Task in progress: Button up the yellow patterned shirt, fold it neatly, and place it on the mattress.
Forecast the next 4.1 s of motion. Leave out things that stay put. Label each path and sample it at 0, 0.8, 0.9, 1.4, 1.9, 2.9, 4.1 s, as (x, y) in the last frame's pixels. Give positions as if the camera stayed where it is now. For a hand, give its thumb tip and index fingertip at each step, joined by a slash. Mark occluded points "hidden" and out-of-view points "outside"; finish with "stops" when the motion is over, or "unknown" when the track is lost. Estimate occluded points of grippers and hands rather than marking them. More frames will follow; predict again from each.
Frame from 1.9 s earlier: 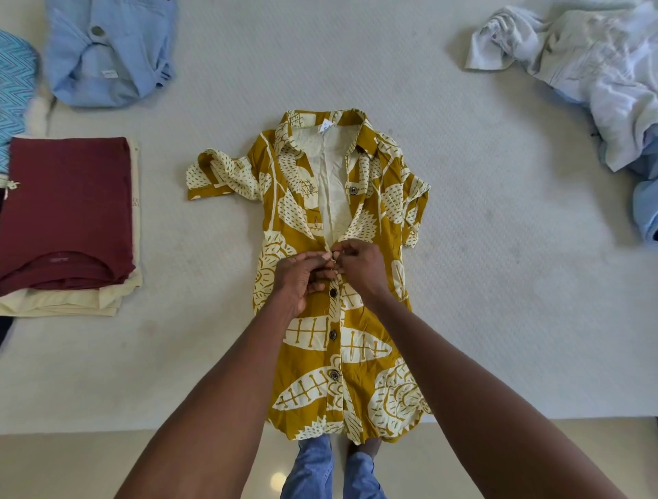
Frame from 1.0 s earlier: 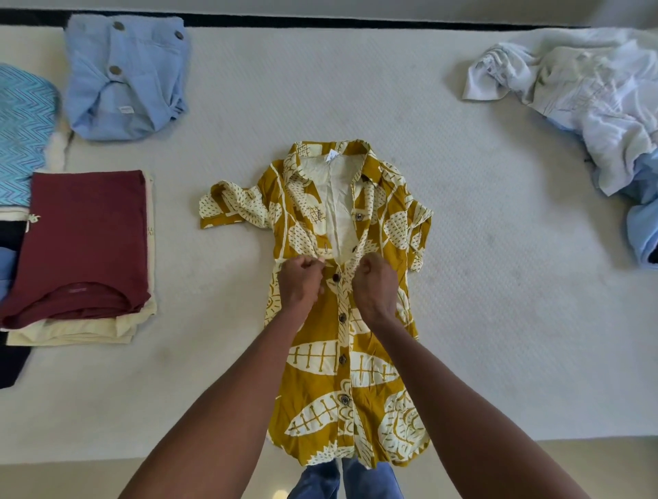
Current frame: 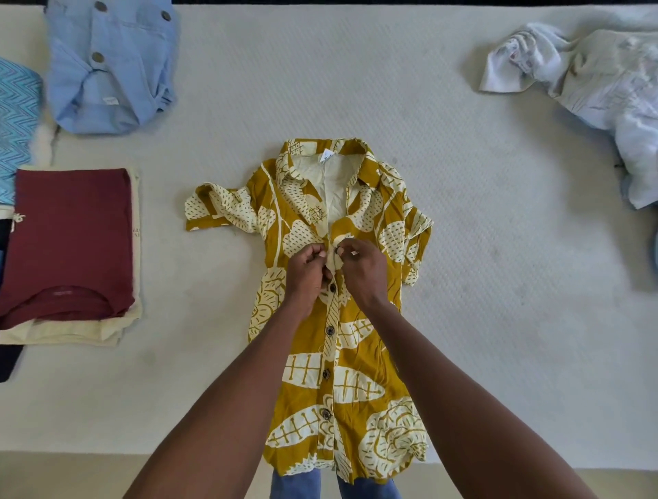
left hand: (323, 253)/(331, 252) (326, 252)/(333, 251) (329, 250)/(334, 250) (332, 252)/(332, 253) (330, 247)/(334, 253) (322, 206)/(326, 216) (320, 212)/(325, 209)
right hand: (344, 250)/(337, 249) (346, 247)/(337, 250) (346, 247)/(337, 249) (345, 247)/(336, 251) (341, 241)/(337, 241) (346, 203)/(347, 217) (338, 209)/(332, 209)

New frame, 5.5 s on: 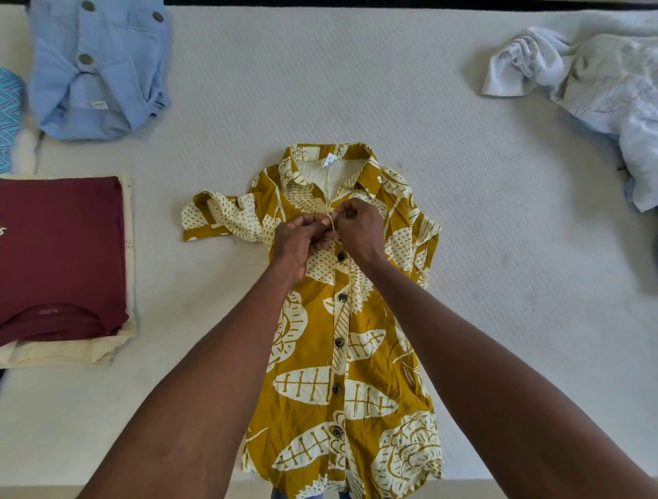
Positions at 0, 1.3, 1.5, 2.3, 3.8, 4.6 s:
yellow patterned shirt: (340, 318) (339, 316) (341, 316) (347, 315) (364, 337) (473, 332)
left hand: (330, 224)/(328, 222) (311, 213)/(314, 213) (325, 245)/(318, 219) (389, 263)/(410, 259) (430, 273)/(439, 273) (279, 188)/(282, 183)
right hand: (339, 216)/(335, 216) (366, 224)/(358, 216) (410, 251)/(418, 230) (437, 288)/(430, 299) (484, 440)/(470, 429) outside

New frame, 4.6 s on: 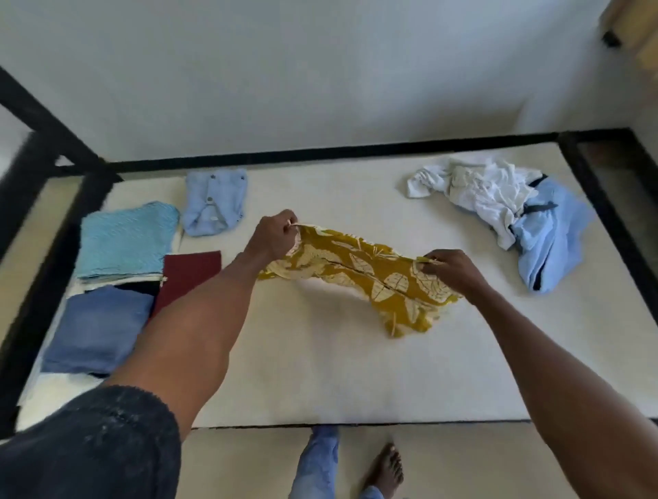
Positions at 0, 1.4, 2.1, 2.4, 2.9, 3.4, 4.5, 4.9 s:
yellow patterned shirt: (358, 270) (320, 263) (328, 294) (327, 292) (324, 294) (326, 291) (319, 284) (324, 288)
left hand: (292, 229)/(294, 228) (262, 336)/(266, 325) (287, 391)/(280, 394) (296, 398)/(291, 385) (302, 330)/(298, 333) (286, 254)/(284, 253) (288, 247)/(282, 237) (263, 214)/(251, 211)
right hand: (419, 267)/(422, 270) (412, 298)/(399, 288) (416, 350)/(412, 340) (409, 351)/(404, 340) (384, 321)/(386, 312) (369, 255)/(369, 244) (359, 238)/(359, 233) (341, 232)/(339, 218)

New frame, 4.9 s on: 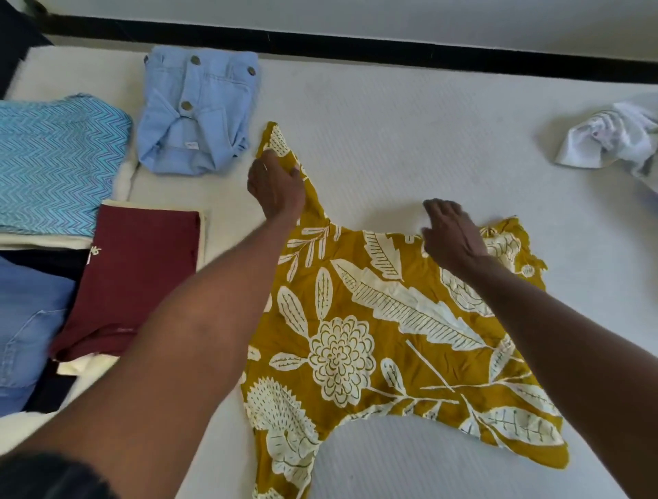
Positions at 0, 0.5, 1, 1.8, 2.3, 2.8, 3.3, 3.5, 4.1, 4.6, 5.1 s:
yellow patterned shirt: (378, 323) (373, 322) (373, 314) (372, 314) (372, 306) (385, 321) (393, 335) (393, 335) (395, 352) (406, 365) (396, 328)
left hand: (293, 166)/(273, 157) (270, 130)/(291, 124) (268, 116)/(269, 126) (311, 123)/(307, 124) (349, 239)/(340, 233) (380, 313)/(365, 281) (339, 450)/(335, 412) (329, 445)/(333, 413) (334, 446)/(338, 420) (293, 450)/(313, 439) (297, 338)/(311, 338)
right hand: (428, 229)/(430, 201) (388, 231)/(402, 171) (388, 230)/(400, 170) (385, 192)/(393, 182) (389, 216)/(396, 168) (489, 261)/(490, 230) (503, 434)/(508, 392) (502, 455)/(485, 421) (525, 474)/(519, 442) (579, 468)/(564, 461) (572, 379)/(561, 390)

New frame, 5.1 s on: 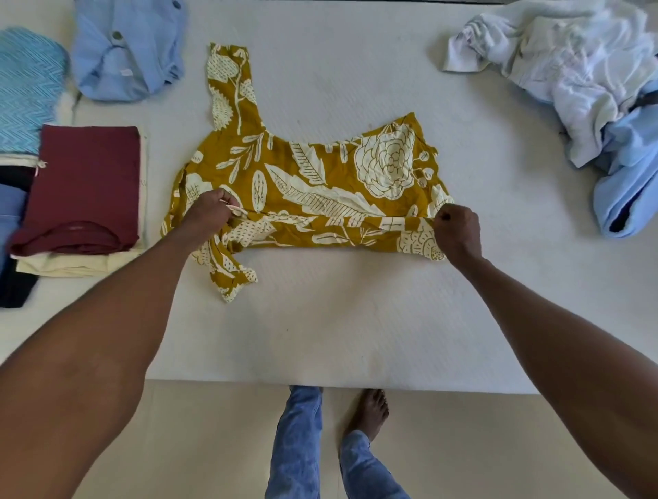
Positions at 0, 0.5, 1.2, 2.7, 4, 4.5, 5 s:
yellow patterned shirt: (311, 199) (309, 189) (275, 184) (292, 186) (283, 195) (276, 188) (288, 181)
left hand: (227, 213)/(239, 209) (198, 204)/(208, 196) (188, 205)/(195, 211) (235, 226)/(237, 204) (233, 217)/(230, 191) (199, 183)/(208, 186) (225, 200)/(222, 202)
right hand: (447, 218)/(438, 226) (351, 241)/(348, 224) (252, 139)/(248, 143) (364, 225)/(366, 208) (236, 121)/(235, 123) (207, 115)/(212, 138) (251, 212)/(235, 207)

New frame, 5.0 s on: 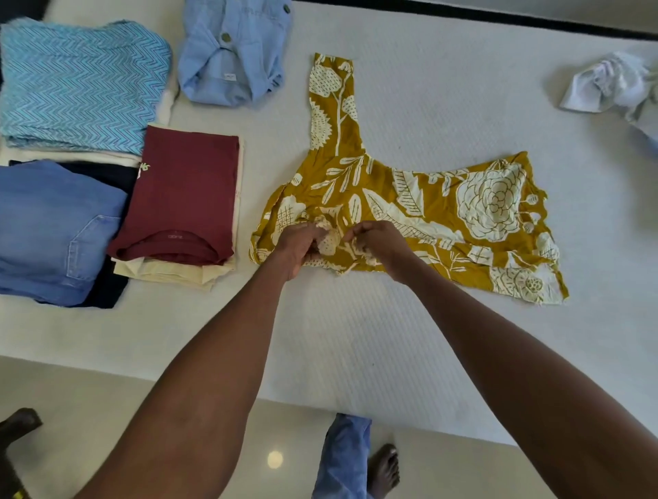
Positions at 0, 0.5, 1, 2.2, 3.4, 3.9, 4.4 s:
yellow patterned shirt: (401, 219) (391, 218) (395, 217) (396, 222) (417, 222) (412, 240) (419, 245)
left hand: (330, 231)/(325, 232) (315, 235)/(304, 222) (331, 224)/(321, 213) (375, 191)/(387, 164) (362, 167)/(366, 166) (362, 270)/(368, 260) (406, 252)/(398, 248)
right hand: (361, 249)/(346, 242) (405, 223)/(403, 205) (402, 232)/(420, 227) (504, 206)/(504, 191) (543, 174)/(542, 173) (527, 286)/(531, 275) (532, 253)/(530, 245)

